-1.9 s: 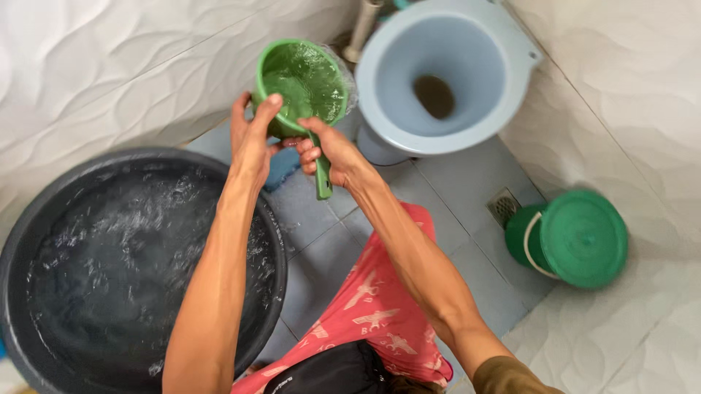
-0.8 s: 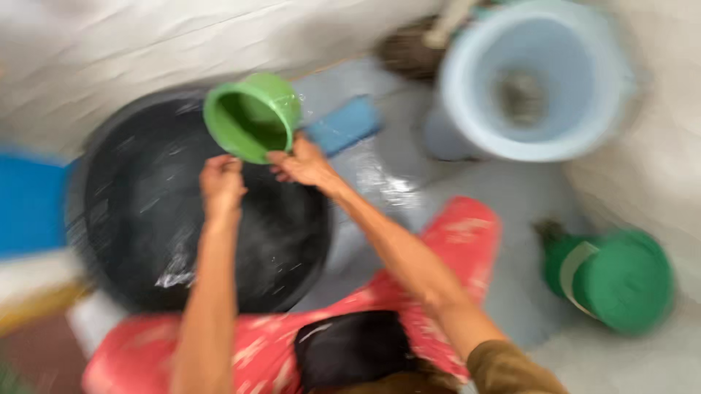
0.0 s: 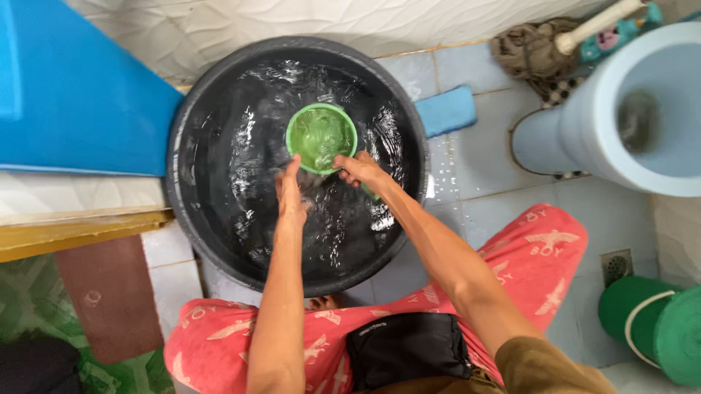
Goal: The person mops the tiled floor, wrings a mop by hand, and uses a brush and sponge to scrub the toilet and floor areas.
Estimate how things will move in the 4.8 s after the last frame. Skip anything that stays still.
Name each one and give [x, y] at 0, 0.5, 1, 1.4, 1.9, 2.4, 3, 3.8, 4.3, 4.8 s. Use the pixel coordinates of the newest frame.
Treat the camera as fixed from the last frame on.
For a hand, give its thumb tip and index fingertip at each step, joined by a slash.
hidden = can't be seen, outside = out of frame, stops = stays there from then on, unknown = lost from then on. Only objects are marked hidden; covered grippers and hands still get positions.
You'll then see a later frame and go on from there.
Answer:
green plastic water dipper: [322, 139] [456, 53] outside outside [467, 16] [316, 58] [317, 108] outside outside [597, 117]
left hand: [297, 157]/[297, 167] [432, 63]/[408, 46] outside outside [456, 37]/[414, 23] [284, 148]/[295, 155] [282, 146]/[286, 144] [610, 129]/[599, 139] [686, 174]/[679, 182] outside
right hand: [337, 162]/[338, 168] [458, 103]/[445, 119] [591, 92]/[582, 74] [619, 106]/[615, 108] [520, 43]/[488, 54] [338, 97]/[354, 45] [331, 124]/[335, 138] outside outside unknown

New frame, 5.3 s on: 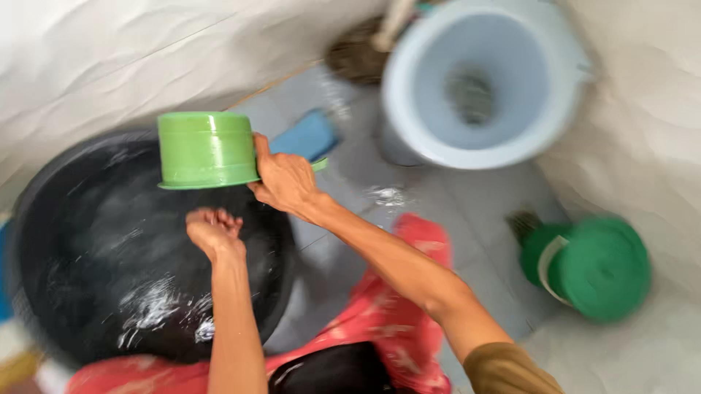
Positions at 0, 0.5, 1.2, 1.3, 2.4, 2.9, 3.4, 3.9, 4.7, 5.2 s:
green plastic water dipper: [208, 150] [159, 191] [193, 122] [207, 107] hidden [228, 123] [157, 140] [143, 208] outside outside
left hand: [204, 204]/[214, 206] [164, 259]/[181, 253] [184, 143]/[175, 132] [194, 127]/[182, 117] unknown
right hand: [266, 179]/[269, 132] [206, 224]/[210, 189] [267, 174]/[258, 161] [287, 156]/[277, 144] [515, 46]/[519, 55] [255, 143]/[266, 140] [215, 165]/[207, 121] [185, 220]/[200, 223] [404, 36]/[387, 61] [491, 21]/[449, 5]

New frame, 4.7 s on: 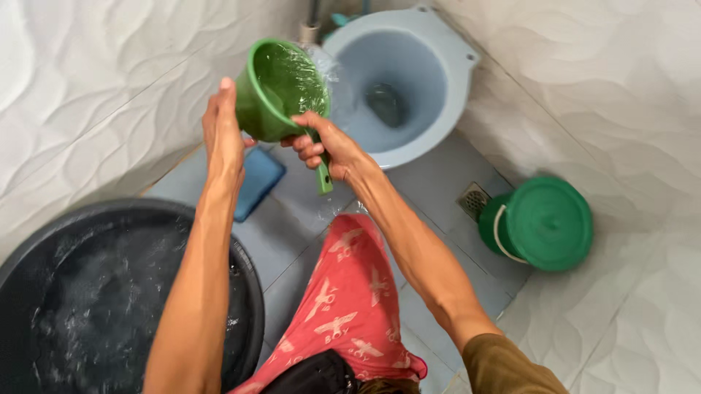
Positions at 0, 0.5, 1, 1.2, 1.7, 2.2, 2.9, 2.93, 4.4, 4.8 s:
green plastic water dipper: [280, 90] [355, 49] [177, 202] [177, 196] [235, 277] [299, 279] [344, 162] [347, 153] [146, 333] [146, 333]
left hand: [221, 84]/[233, 89] outside/[337, 2] [141, 271]/[140, 267] [145, 332]/[145, 327] outside unknown
right hand: [295, 119]/[290, 141] [369, 77]/[328, 76] [200, 219]/[208, 196] [180, 238]/[174, 195] [186, 327]/[210, 332] outside unknown

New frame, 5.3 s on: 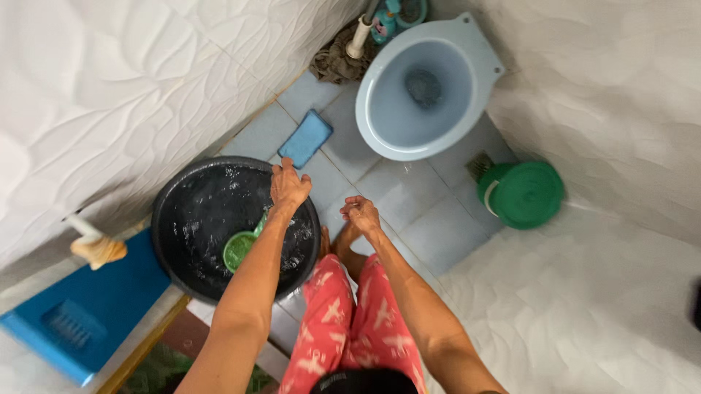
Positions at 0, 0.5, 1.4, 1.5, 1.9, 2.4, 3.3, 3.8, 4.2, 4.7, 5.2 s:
blue rectangular sponge: [306, 139] [306, 139] [451, 171] [472, 169] [455, 143] [423, 183] hidden outside outside outside hidden
left hand: [306, 174]/[291, 159] [307, 150]/[290, 123] [372, 167]/[374, 144] [367, 160]/[367, 139] [361, 166]/[361, 154] [366, 176]/[363, 180] unknown
right hand: [351, 207]/[345, 201] [369, 172]/[367, 167] [446, 174]/[445, 172] [463, 171]/[472, 167] [428, 152]/[451, 135] [416, 177]/[402, 176] unknown

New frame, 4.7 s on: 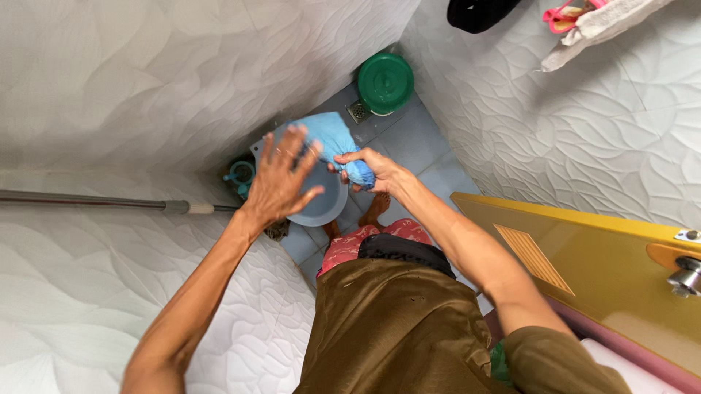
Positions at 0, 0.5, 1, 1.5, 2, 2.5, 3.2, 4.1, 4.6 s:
blue rectangular sponge: [334, 146] [358, 153] [334, 145] [329, 171] [429, 172] [523, 186] [436, 129] [436, 129] [425, 113]
left hand: [318, 177]/[300, 131] [351, 149]/[370, 130] [326, 155]/[323, 139] [354, 171]/[349, 169] [400, 181]/[385, 183] [494, 183]/[487, 184] [480, 169]/[481, 169] [390, 155]/[387, 155] [383, 162]/[384, 161]
right hand: [338, 158]/[331, 157] [350, 173]/[346, 179] [347, 147]/[345, 130] [346, 164]/[341, 145] [425, 202]/[441, 185] [538, 216]/[540, 200] [504, 177]/[503, 163] [429, 157]/[432, 145] [419, 122]/[424, 108]

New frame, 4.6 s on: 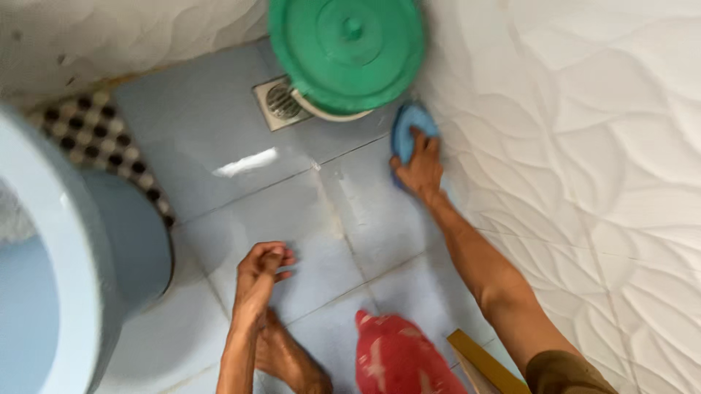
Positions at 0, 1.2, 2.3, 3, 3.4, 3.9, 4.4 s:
blue rectangular sponge: [414, 140] [260, 82] [147, 392] [332, 189] [256, 183] [397, 305] outside
left hand: [272, 249]/[281, 245] [235, 263]/[245, 259] outside outside/[167, 392] [209, 352]/[210, 346] [259, 344]/[259, 336] outside
right hand: [396, 158]/[415, 128] [276, 107]/[264, 67] [209, 383]/[183, 359] [317, 189]/[307, 153] [271, 191]/[237, 171] [380, 303]/[371, 272] [259, 380]/[235, 344]

